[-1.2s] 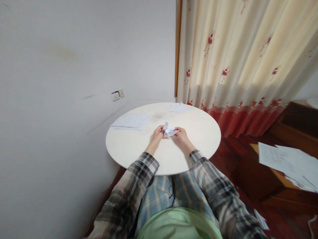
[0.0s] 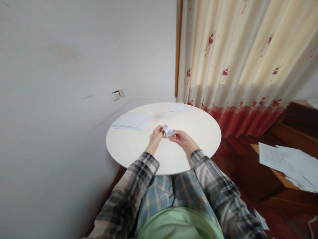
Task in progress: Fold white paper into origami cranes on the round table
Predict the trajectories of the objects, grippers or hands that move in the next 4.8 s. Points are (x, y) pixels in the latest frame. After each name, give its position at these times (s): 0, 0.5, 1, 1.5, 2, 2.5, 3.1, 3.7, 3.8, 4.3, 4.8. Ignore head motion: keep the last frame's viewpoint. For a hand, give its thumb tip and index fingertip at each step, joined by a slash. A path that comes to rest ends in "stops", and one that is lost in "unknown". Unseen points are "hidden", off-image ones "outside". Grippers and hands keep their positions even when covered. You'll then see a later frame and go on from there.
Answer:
white origami crane: (168, 132) (167, 132) (165, 130) (167, 128) (169, 126) stops
right hand: (171, 132)/(172, 132) (171, 133)/(173, 133) (172, 130)/(174, 131) (172, 131)/(171, 127) (176, 128)/(174, 126) (175, 128)/(174, 130) (175, 130)/(174, 132) (176, 130)/(177, 132) (176, 130)/(178, 131) (175, 129)/(180, 132) (177, 126)/(180, 129)

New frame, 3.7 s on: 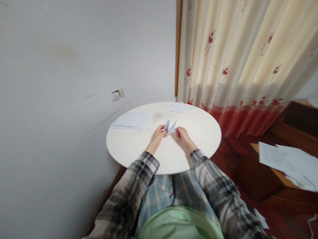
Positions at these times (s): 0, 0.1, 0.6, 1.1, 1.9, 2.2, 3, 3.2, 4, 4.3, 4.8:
right hand: (176, 130)/(177, 131) (176, 129)/(178, 131) (175, 129)/(180, 131) (177, 126)/(180, 129) (175, 125)/(174, 124) (174, 126)/(174, 126) (168, 133)/(169, 132) (170, 132)/(170, 131) (170, 132)/(169, 130) (170, 131)/(170, 130) (172, 130)/(169, 130)

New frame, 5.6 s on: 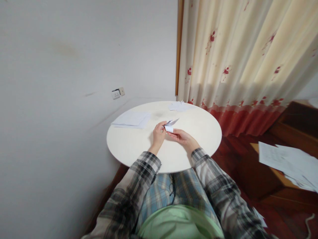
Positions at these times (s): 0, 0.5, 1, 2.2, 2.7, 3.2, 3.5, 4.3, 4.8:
left hand: (164, 129)/(167, 123) (165, 129)/(167, 124) (171, 131)/(169, 127) (169, 129)/(167, 126) (168, 128)/(165, 125) (170, 129)/(167, 125) (171, 130)/(168, 126) (169, 128)/(168, 126) (171, 132)/(168, 127)
right hand: (172, 131)/(170, 129) (175, 127)/(175, 126) (178, 126)/(176, 125) (177, 125)/(176, 125) (179, 122)/(177, 126) (176, 126)/(176, 127) (176, 127)/(176, 129) (176, 126)/(177, 126) (175, 127)/(176, 126)

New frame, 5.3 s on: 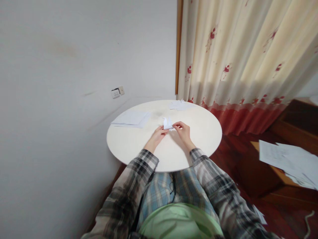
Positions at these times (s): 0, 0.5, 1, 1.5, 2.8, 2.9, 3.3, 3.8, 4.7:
right hand: (175, 126)/(173, 127) (178, 124)/(176, 124) (180, 126)/(176, 122) (174, 126)/(173, 126) (179, 123)/(180, 127) (180, 122)/(180, 127) (181, 126)/(179, 125) (176, 127)/(175, 125) (176, 125)/(176, 127)

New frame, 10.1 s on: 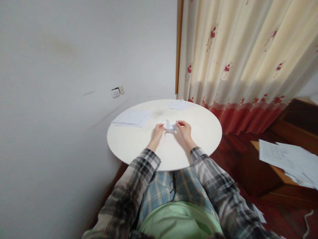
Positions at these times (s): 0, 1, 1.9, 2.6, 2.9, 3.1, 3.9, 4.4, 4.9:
white origami crane: (170, 127) (206, 115) (209, 114) (208, 114) (207, 114) (207, 114) stops
white paper sheet: (132, 118) (132, 118) (132, 118) (132, 118) (132, 118) (132, 118) (132, 119) (133, 119) (150, 117)
left hand: (164, 129)/(164, 125) (161, 129)/(161, 126) (154, 128)/(154, 126) (147, 126)/(148, 122) (147, 126)/(142, 119) (145, 126)/(138, 120) (141, 127)/(138, 125) (139, 124)/(139, 126) (163, 123)/(164, 123)
right hand: (177, 123)/(176, 123) (208, 119)/(207, 120) (212, 115)/(211, 116) (212, 115)/(210, 115) (211, 115)/(209, 115) (210, 115)/(209, 115) (209, 114)/(209, 116) (211, 112)/(210, 114) (200, 115)/(199, 113)

